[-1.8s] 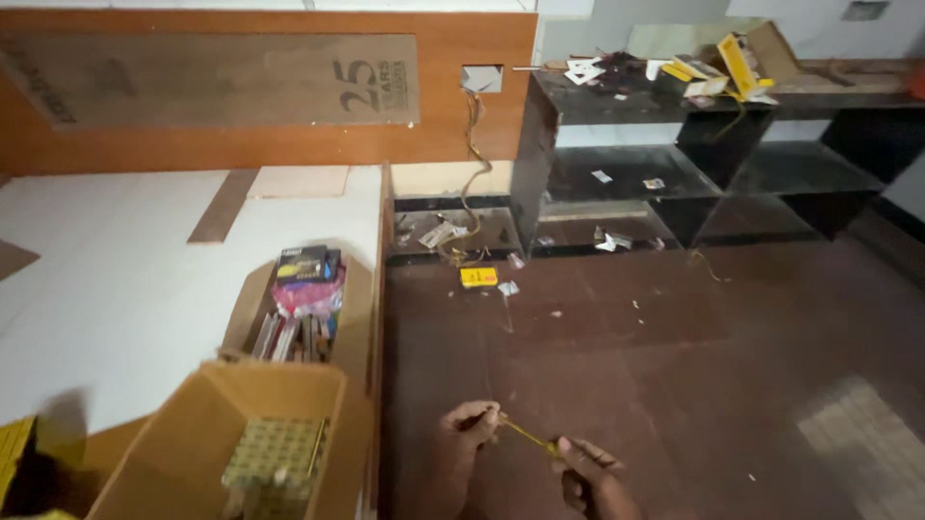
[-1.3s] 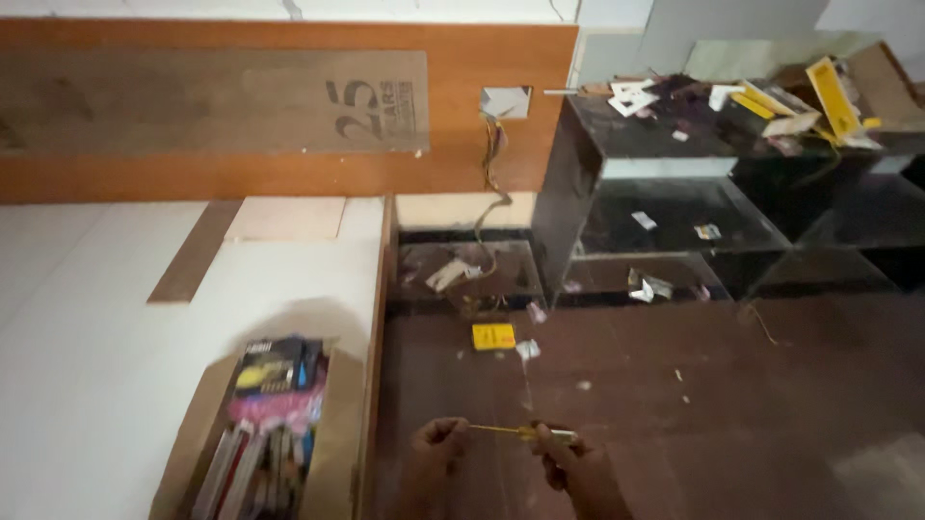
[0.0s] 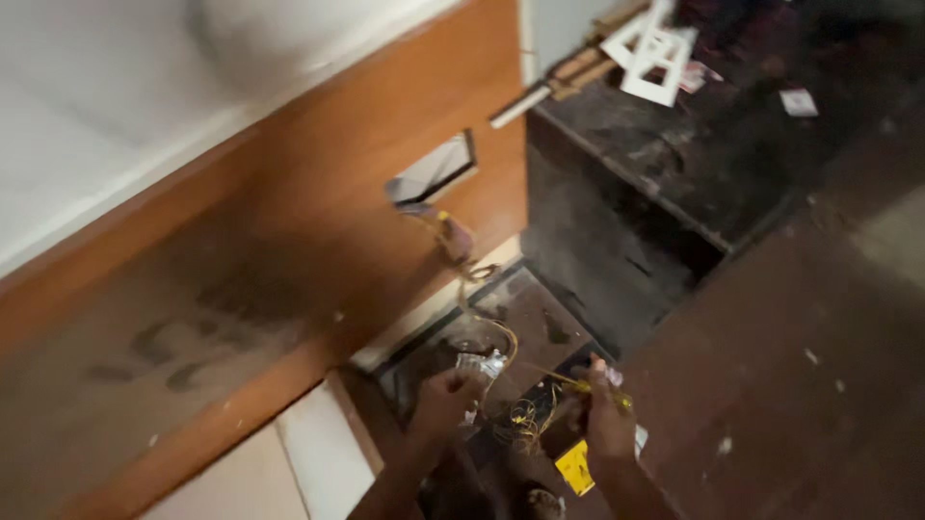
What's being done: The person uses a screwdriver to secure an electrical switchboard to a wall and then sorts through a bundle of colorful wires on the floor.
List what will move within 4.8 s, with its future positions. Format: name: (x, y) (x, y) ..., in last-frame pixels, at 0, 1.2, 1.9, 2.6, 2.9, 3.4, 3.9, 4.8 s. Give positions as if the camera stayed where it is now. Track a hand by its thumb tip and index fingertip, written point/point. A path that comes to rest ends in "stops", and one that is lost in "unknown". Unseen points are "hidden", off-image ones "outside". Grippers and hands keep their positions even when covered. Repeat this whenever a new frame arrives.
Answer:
yellow-handled screwdriver: (581, 386) (588, 434) (605, 409) (596, 402) stops
bundle of colorful wires: (494, 378) (465, 396) (577, 342) (587, 352) (586, 359) stops
strip of yellow tape: hidden hidden (573, 349) (583, 362) (582, 365) stops
left hand: (479, 385)/(477, 395) (469, 435)/(478, 425) (580, 359)/(582, 362) (574, 366)/(595, 355) (576, 372)/(592, 357) (576, 380)/(589, 365) (573, 375)/(591, 369) (575, 375)/(590, 361)
right hand: (599, 370)/(574, 386) (633, 432)/(589, 428) (602, 384)/(599, 377) (581, 384)/(583, 375) (577, 383)/(582, 377) (580, 381)/(585, 371) (573, 388)/(590, 374) (581, 385)/(588, 374)

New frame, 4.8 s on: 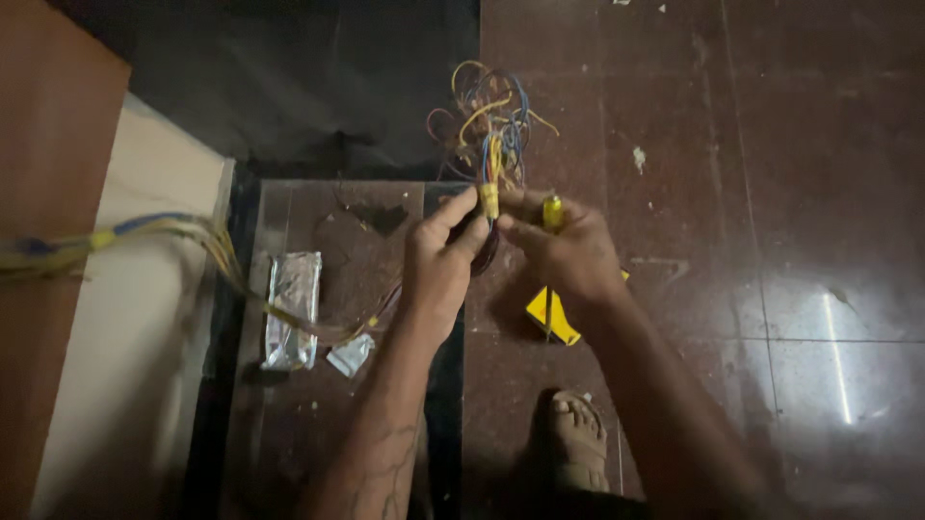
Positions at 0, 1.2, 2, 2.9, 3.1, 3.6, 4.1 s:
yellow-handled screwdriver: (552, 231) (534, 251) (535, 225) (532, 223) (536, 220) (525, 224) (543, 213)
bundle of colorful wires: (488, 188) (464, 214) (457, 198) (461, 205) (462, 198) (478, 209) (470, 199)
strip of yellow tape: (488, 201) (467, 228) (459, 212) (463, 222) (462, 213) (478, 235) (471, 210)
left hand: (487, 219)/(485, 182) (466, 243)/(470, 215) (472, 242)/(468, 200) (472, 251)/(464, 205) (467, 245)/(459, 201) (490, 252)/(480, 241) (481, 249)/(494, 248)
right hand: (508, 224)/(500, 200) (490, 249)/(479, 227) (491, 220)/(480, 201) (489, 220)/(478, 197) (501, 222)/(486, 206) (489, 207)/(479, 234) (501, 217)/(485, 201)

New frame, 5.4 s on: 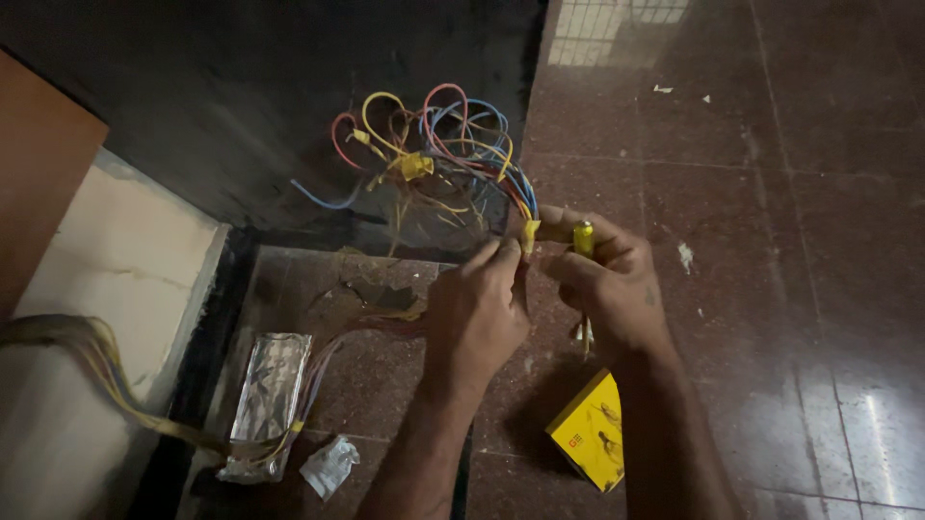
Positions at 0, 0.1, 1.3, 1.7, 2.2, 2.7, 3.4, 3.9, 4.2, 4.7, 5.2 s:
yellow-handled screwdriver: (584, 248) (583, 243) (517, 278) (488, 335) (459, 265) (417, 302) (417, 307) (414, 310) (410, 309) (407, 272) (432, 274)
bundle of colorful wires: (528, 217) (525, 211) (447, 270) (412, 302) (397, 278) (369, 351) (357, 361) (347, 349) (360, 371) (413, 333) (433, 337)
strip of yellow tape: (530, 234) (527, 227) (452, 291) (418, 319) (410, 290) (373, 351) (364, 370) (354, 355) (352, 364) (418, 345) (439, 356)
left hand: (520, 269)/(514, 240) (515, 268)/(507, 235) (445, 343)/(461, 323) (422, 366)/(432, 345) (440, 345)/(426, 319) (407, 343)/(403, 335) (391, 380)/(371, 347) (377, 356)/(365, 333) (354, 384)/(392, 360) (431, 386)/(405, 349) (476, 394)/(476, 385)
right hand: (549, 260)/(539, 217) (542, 249)/(540, 212) (467, 320)/(459, 271) (436, 348)/(434, 321) (442, 298)/(429, 293) (400, 322)/(392, 336) (401, 355)/(385, 357) (382, 345)/(361, 354) (379, 340)/(367, 358) (381, 327)/(413, 313) (402, 302)/(422, 306)

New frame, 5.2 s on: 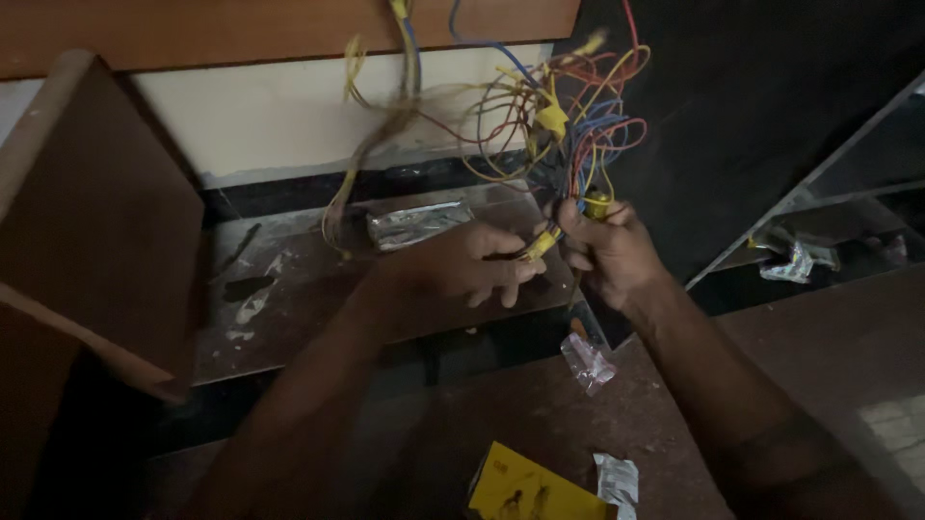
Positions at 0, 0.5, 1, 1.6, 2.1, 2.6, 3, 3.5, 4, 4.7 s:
yellow-handled screwdriver: (594, 212) (602, 202) (589, 217) (569, 212) (561, 205) (561, 213) (568, 208) (534, 221) (545, 251) (540, 203)
bundle of colorful wires: (554, 231) (552, 213) (529, 204) (527, 204) (530, 211) (527, 214) (529, 215) (502, 188) (515, 192) (506, 229)
strip of yellow tape: (542, 244) (542, 223) (523, 206) (518, 206) (523, 214) (520, 218) (526, 223) (496, 183) (516, 187) hidden
left hand: (536, 270)/(533, 282) (534, 258)/(523, 230) (505, 227)/(502, 214) (494, 219)/(492, 201) (497, 226)/(495, 207) (498, 230)/(497, 209) (509, 250)/(505, 237) (485, 176)/(484, 203) (506, 192)/(515, 219) (507, 250)/(506, 233)
right hand: (565, 202)/(566, 222) (575, 186)/(567, 201) (544, 211)/(567, 232) (540, 215)/(536, 194) (531, 215)/(535, 223) (525, 223)/(527, 217) (531, 209)/(539, 218) (504, 202)/(501, 206) (516, 230)/(510, 227) (501, 205)/(505, 210)

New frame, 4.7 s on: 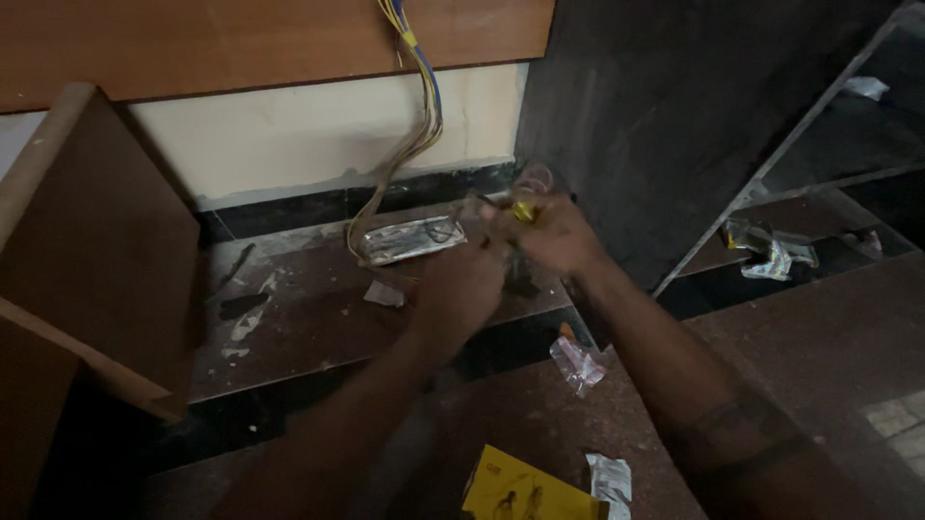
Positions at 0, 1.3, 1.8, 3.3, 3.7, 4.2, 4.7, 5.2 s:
yellow-handled screwdriver: (523, 212) (495, 296) (547, 216) (614, 222) (608, 226) (612, 234) (607, 230) (600, 228)
bundle of colorful wires: (491, 238) (500, 228) (499, 254) (442, 249) stops
strip of yellow tape: hidden (505, 219) (510, 211) (596, 235) (577, 254) (583, 265) (572, 237) (583, 297)
left hand: (494, 259)/(493, 242) (491, 218)/(498, 238) (485, 258)/(500, 227) (430, 224)/(431, 247) (432, 223)/(435, 245) (435, 226)/(437, 240) (435, 223)/(435, 232) (434, 224)/(439, 244)
right hand: (485, 216)/(490, 220) (507, 305)/(483, 283) (514, 224)/(517, 237) (601, 244)/(612, 230) (589, 239)/(614, 254) (599, 268)/(608, 249) (600, 252)/(601, 244) (583, 242)/(596, 243)

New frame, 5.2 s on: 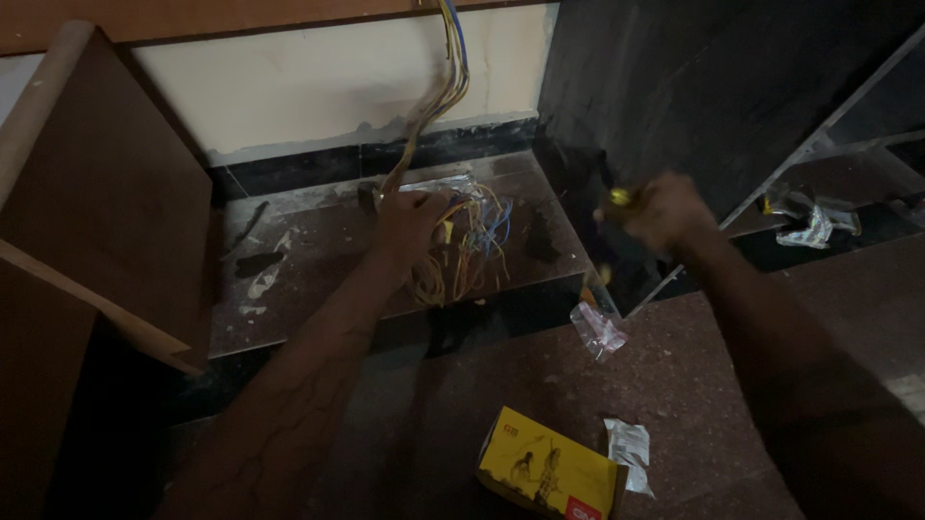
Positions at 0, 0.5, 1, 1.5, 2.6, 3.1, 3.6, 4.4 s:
yellow-handled screwdriver: (622, 199) (544, 223) (577, 248) (576, 252) (571, 178) (556, 181) (561, 186) (574, 194)
bundle of colorful wires: (451, 225) (504, 233) (525, 303) (501, 335) (505, 252) (508, 236) (501, 236) (499, 239)
strip of yellow tape: (604, 273) (562, 345) (562, 345) (562, 345) (562, 345) (562, 345) hidden hidden
left hand: (446, 194)/(451, 215) (502, 195)/(507, 241) (404, 283)/(391, 295) (399, 286)/(398, 286) (502, 193)/(510, 185) (510, 204)/(521, 205) (506, 200)/(518, 218) (501, 191)/(500, 213)
right hand: (603, 214)/(617, 215) (528, 255)/(512, 214) (563, 285)/(553, 277) (564, 281)/(544, 270) (547, 194)/(540, 189) (528, 194)/(518, 193) (537, 201)/(523, 204) (530, 156)/(523, 191)

